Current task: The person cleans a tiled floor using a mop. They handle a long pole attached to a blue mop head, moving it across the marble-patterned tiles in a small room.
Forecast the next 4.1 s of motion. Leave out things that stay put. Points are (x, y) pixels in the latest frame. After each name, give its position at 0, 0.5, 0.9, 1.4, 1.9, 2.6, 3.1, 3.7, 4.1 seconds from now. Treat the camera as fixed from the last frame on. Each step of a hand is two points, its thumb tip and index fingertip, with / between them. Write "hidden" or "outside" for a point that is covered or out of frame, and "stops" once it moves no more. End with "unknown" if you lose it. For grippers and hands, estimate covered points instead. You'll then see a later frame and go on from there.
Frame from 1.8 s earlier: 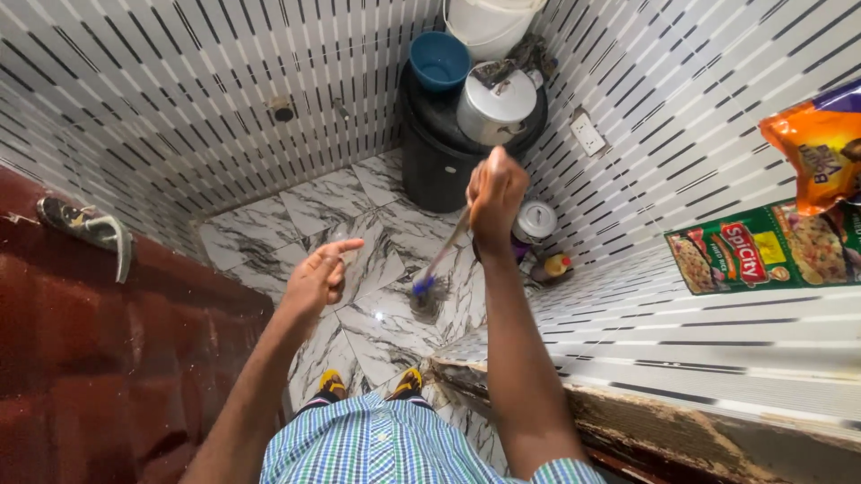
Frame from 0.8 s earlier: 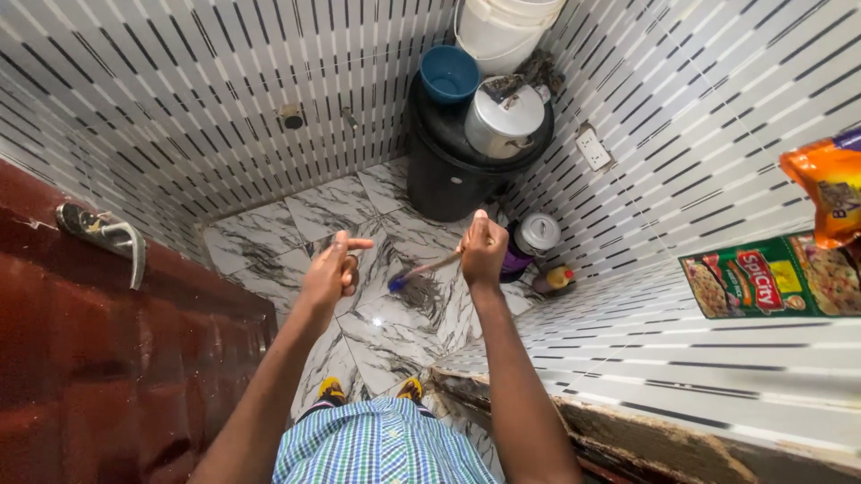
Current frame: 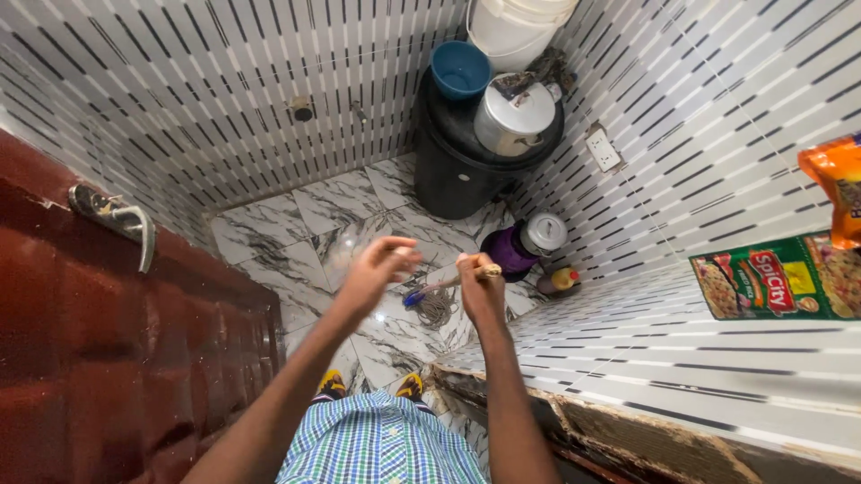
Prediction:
mop with wooden pole and blue head: (444, 284) (450, 281) (414, 270) (334, 263) (379, 270) (454, 285) (375, 272) (354, 269) (426, 277)
left hand: (406, 250)/(413, 246) (479, 269)/(488, 280) (425, 258)/(436, 271) (371, 257)/(384, 267) (444, 278)/(458, 276) (461, 288)/(471, 295) (418, 272)/(429, 280) (413, 279)/(418, 260) (435, 282)/(447, 264)
right hand: (464, 255)/(460, 270) (452, 267)/(442, 260) (404, 260)/(399, 257) (349, 272)/(346, 266) (405, 280)/(410, 270) (437, 279)/(425, 281) (381, 287)/(390, 269) (383, 292)/(381, 271) (392, 307)/(399, 277)

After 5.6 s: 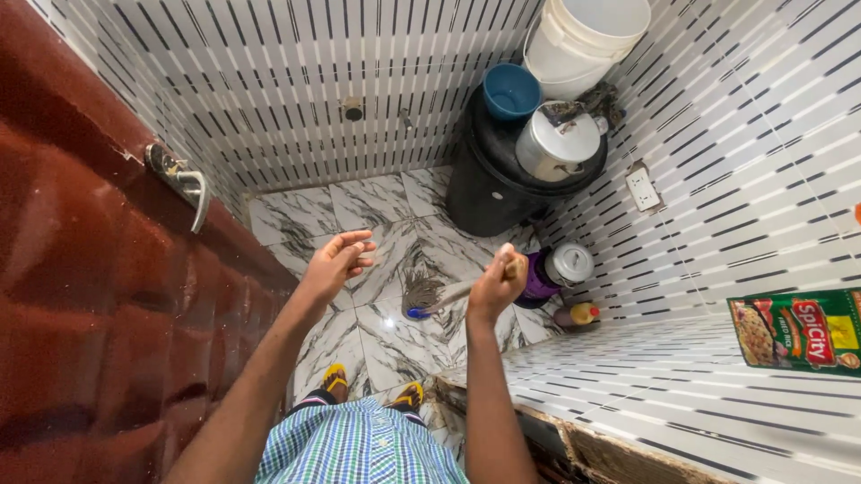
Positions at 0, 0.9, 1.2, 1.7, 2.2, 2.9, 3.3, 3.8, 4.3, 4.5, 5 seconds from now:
mop with wooden pole and blue head: (453, 296) (447, 312) (445, 316) (395, 311) (340, 338) (444, 284) (438, 306) (394, 322) (411, 331) (413, 329) (434, 339)
left hand: (357, 246)/(368, 236) (350, 264)/(358, 252) (391, 322)/(392, 304) (395, 307)/(400, 316) (330, 351)/(334, 373) (317, 332)/(320, 317) (315, 345)/(324, 336) (329, 340)/(337, 332) (331, 345)/(338, 336) (342, 342)/(349, 334) (360, 354)/(366, 348)
right hand: (498, 248)/(491, 252) (478, 266)/(471, 289) (464, 271)/(460, 289) (385, 308)/(383, 313) (337, 338)/(339, 333) (418, 277)/(420, 277) (409, 288)/(406, 289) (374, 299)/(370, 296) (392, 310)/(389, 307) (398, 311)/(396, 308) (424, 317)/(422, 315)

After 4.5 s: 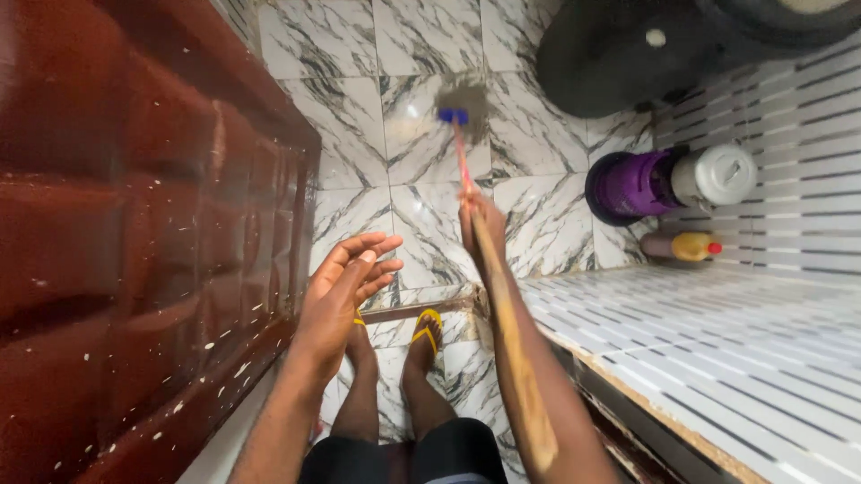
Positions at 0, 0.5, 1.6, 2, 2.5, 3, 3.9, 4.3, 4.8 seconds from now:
mop with wooden pole and blue head: (482, 239) (514, 262) (565, 214) (548, 249) (541, 269) (606, 217) (340, 242) (372, 205) (339, 211)
left hand: (366, 256)/(381, 242) (397, 282)/(410, 270) (398, 276)/(412, 264) (414, 272)/(425, 262) (417, 272)/(430, 264) (424, 271)/(435, 260) (88, 293)/(196, 281) (239, 138)/(321, 150) (168, 176)/(288, 166)
right hand: (464, 206)/(460, 200) (503, 224)/(500, 220) (545, 178)/(542, 180) (539, 210)/(534, 209) (536, 231)/(530, 234) (583, 180)/(571, 188) (335, 233)/(342, 230) (366, 213)/(372, 220) (347, 214)/(351, 215)

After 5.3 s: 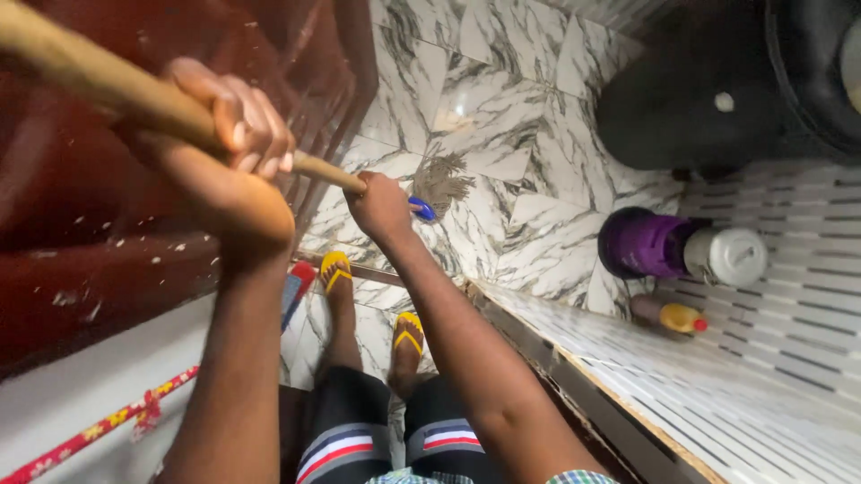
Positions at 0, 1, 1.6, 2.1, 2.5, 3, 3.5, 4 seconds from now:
mop with wooden pole and blue head: (323, 171) (537, 152) (448, 166) (532, 197) (587, 234) (532, 198) (514, 216) (559, 226)
left hand: (120, 121)/(237, 141) (290, 261)/(307, 247) (314, 231)/(331, 217) (312, 242)/(326, 227) (321, 250)/(335, 236) (326, 256)/(338, 243) (330, 250)/(341, 237) (338, 254)/(350, 241)
right hand: (347, 184)/(355, 191) (493, 140)/(490, 154) (395, 184)/(392, 193) (483, 206)/(482, 203) (553, 226)/(543, 229) (495, 187)/(486, 187) (468, 223)/(460, 222) (521, 218)/(514, 213)

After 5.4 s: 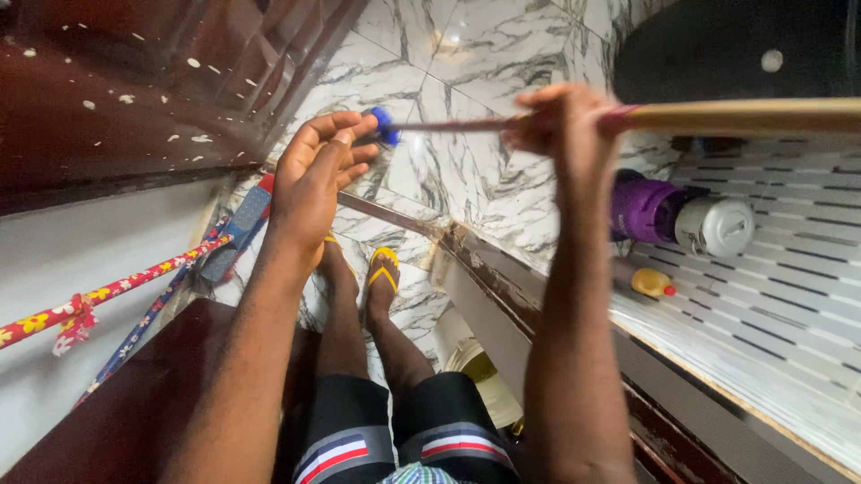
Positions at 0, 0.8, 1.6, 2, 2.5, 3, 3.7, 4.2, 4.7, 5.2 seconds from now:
mop with wooden pole and blue head: (612, 118) (628, 159) (594, 117) (637, 127) (559, 170) (616, 69) outside outside outside outside
left hand: (342, 136)/(357, 123) (363, 139)/(379, 130) (354, 136)/(365, 125) (360, 132)/(373, 122) (372, 130)/(384, 121) (398, 110)/(410, 103) outside outside unknown
right hand: (566, 76)/(536, 94) (599, 145)/(588, 148) (580, 80)/(551, 91) (629, 89)/(597, 105) (527, 131)/(514, 127) (596, 29)/(593, 36) outside outside outside unknown

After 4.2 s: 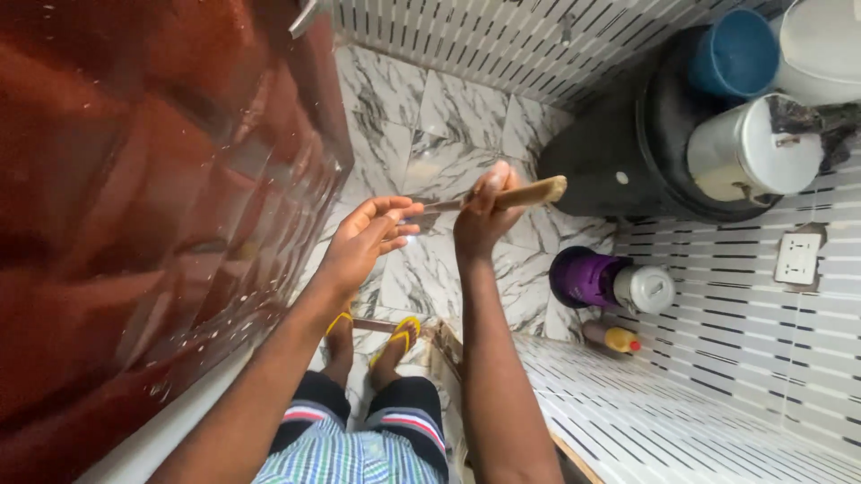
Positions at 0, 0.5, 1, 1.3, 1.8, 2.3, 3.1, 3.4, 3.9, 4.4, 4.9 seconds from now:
mop with wooden pole and blue head: (464, 204) (494, 238) (509, 243) (508, 260) (459, 271) (673, 252) (549, 286) (539, 333) (576, 339) (569, 323) (577, 321)
left hand: (394, 213)/(409, 206) (368, 224)/(385, 209) (376, 227)/(399, 211) (368, 234)/(394, 217) (360, 241)/(389, 223) (338, 257)/(367, 240) (423, 260)/(447, 247) (458, 258)/(483, 246) (421, 255)/(446, 242) (419, 268)/(443, 251) (422, 285)/(445, 266)
right hand: (501, 169)/(486, 190) (567, 203)/(547, 208) (583, 190)/(564, 216) (623, 192)/(590, 221) (522, 207)/(514, 241) outside (606, 250)/(584, 284) (581, 296)/(565, 330) (685, 297)/(662, 314) (687, 267)/(663, 276) (732, 264)/(682, 287)

